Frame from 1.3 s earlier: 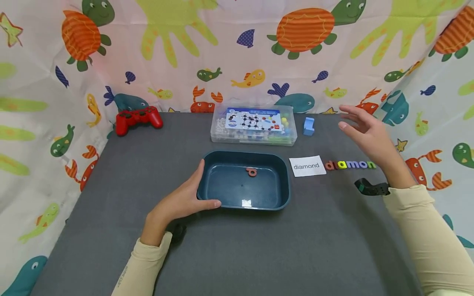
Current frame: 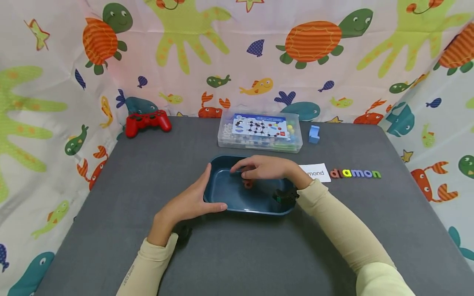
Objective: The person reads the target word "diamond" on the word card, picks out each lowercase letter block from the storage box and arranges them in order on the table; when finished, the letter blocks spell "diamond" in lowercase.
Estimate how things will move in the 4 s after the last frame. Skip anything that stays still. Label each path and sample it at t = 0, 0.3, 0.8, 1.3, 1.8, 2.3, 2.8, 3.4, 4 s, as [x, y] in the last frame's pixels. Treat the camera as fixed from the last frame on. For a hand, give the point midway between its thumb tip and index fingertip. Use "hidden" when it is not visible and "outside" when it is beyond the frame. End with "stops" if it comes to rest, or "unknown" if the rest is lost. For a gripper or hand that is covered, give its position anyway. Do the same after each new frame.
red letter d block: [248, 183] [243, 187] [241, 187] [237, 189] [236, 190] [235, 189] [234, 189] [233, 189] hidden
right hand: [239, 174] [235, 178] [235, 180] [233, 186] [234, 190] stops

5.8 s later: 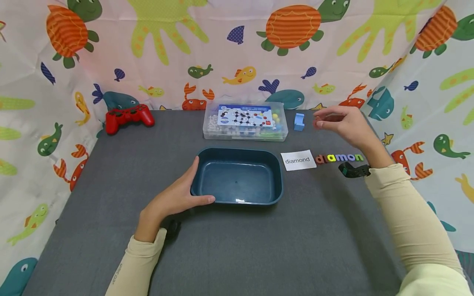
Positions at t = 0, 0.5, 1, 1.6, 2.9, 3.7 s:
red letter d block: [316, 124] [352, 120] [370, 131] [371, 147] [366, 156] [366, 156]
right hand: [316, 121] [349, 119] [367, 127] [367, 144] [366, 153] [365, 155]

